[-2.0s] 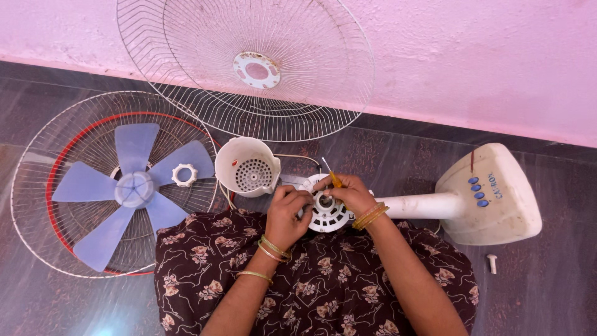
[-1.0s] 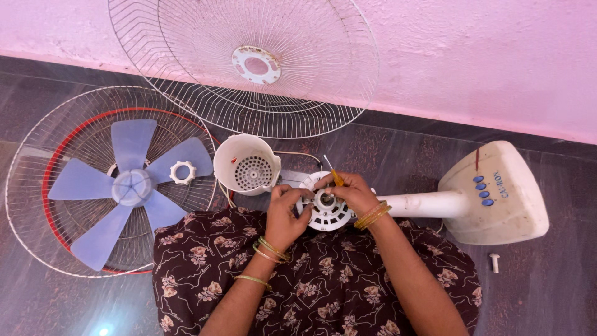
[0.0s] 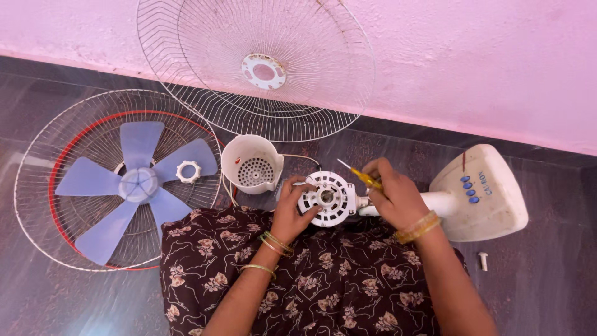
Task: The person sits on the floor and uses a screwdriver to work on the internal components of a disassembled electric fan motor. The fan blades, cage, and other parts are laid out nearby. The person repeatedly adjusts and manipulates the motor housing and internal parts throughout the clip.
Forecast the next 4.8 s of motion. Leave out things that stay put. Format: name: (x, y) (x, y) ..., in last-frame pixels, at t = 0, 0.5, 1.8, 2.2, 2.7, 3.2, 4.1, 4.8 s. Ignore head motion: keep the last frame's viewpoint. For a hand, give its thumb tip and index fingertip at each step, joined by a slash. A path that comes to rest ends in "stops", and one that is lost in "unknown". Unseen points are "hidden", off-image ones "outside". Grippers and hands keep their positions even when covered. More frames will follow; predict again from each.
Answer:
yellow-handled screwdriver: (364, 177) (329, 202) (323, 196) (320, 193) (322, 193) (320, 194) stops
right hand: (370, 190)/(369, 170) (339, 205)/(331, 198) (336, 196)/(324, 192) (324, 197)/(324, 187) (336, 198)/(336, 186) (317, 193)/(334, 188) (326, 194)/(331, 185) (318, 192)/(316, 181)

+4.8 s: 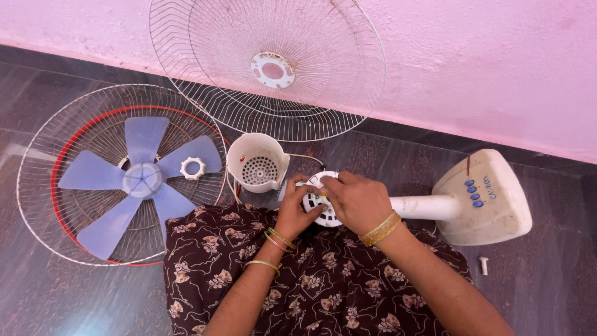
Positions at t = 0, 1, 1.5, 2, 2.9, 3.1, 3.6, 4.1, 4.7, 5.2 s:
right hand: (326, 191)/(324, 181) (322, 184)/(337, 185) (327, 190)/(323, 182) (324, 188)/(341, 188) (334, 194)/(330, 183) (321, 192)/(336, 190) (328, 189)/(321, 175) (328, 191)/(336, 184) (316, 184)/(339, 187) (314, 188)/(339, 190)

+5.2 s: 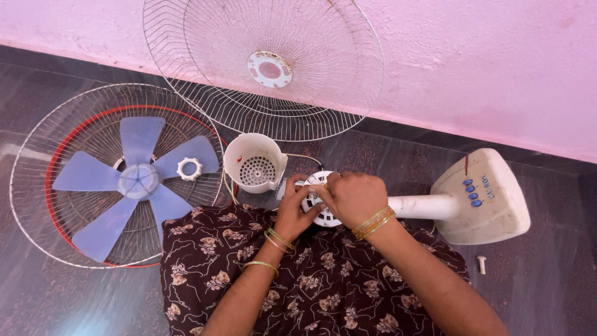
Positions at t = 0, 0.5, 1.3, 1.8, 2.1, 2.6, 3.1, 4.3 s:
left hand: (324, 208)/(318, 191) (318, 199)/(317, 193) (322, 207)/(314, 188) (318, 202)/(316, 191) (315, 198)/(318, 191) (321, 205)/(315, 190) stops
right hand: (312, 188)/(337, 191) (317, 190)/(326, 168) (327, 192)/(338, 189) (313, 188)/(337, 189) (320, 193)/(327, 182) (332, 193)/(337, 189) (311, 186)/(337, 189) (319, 188)/(340, 191)

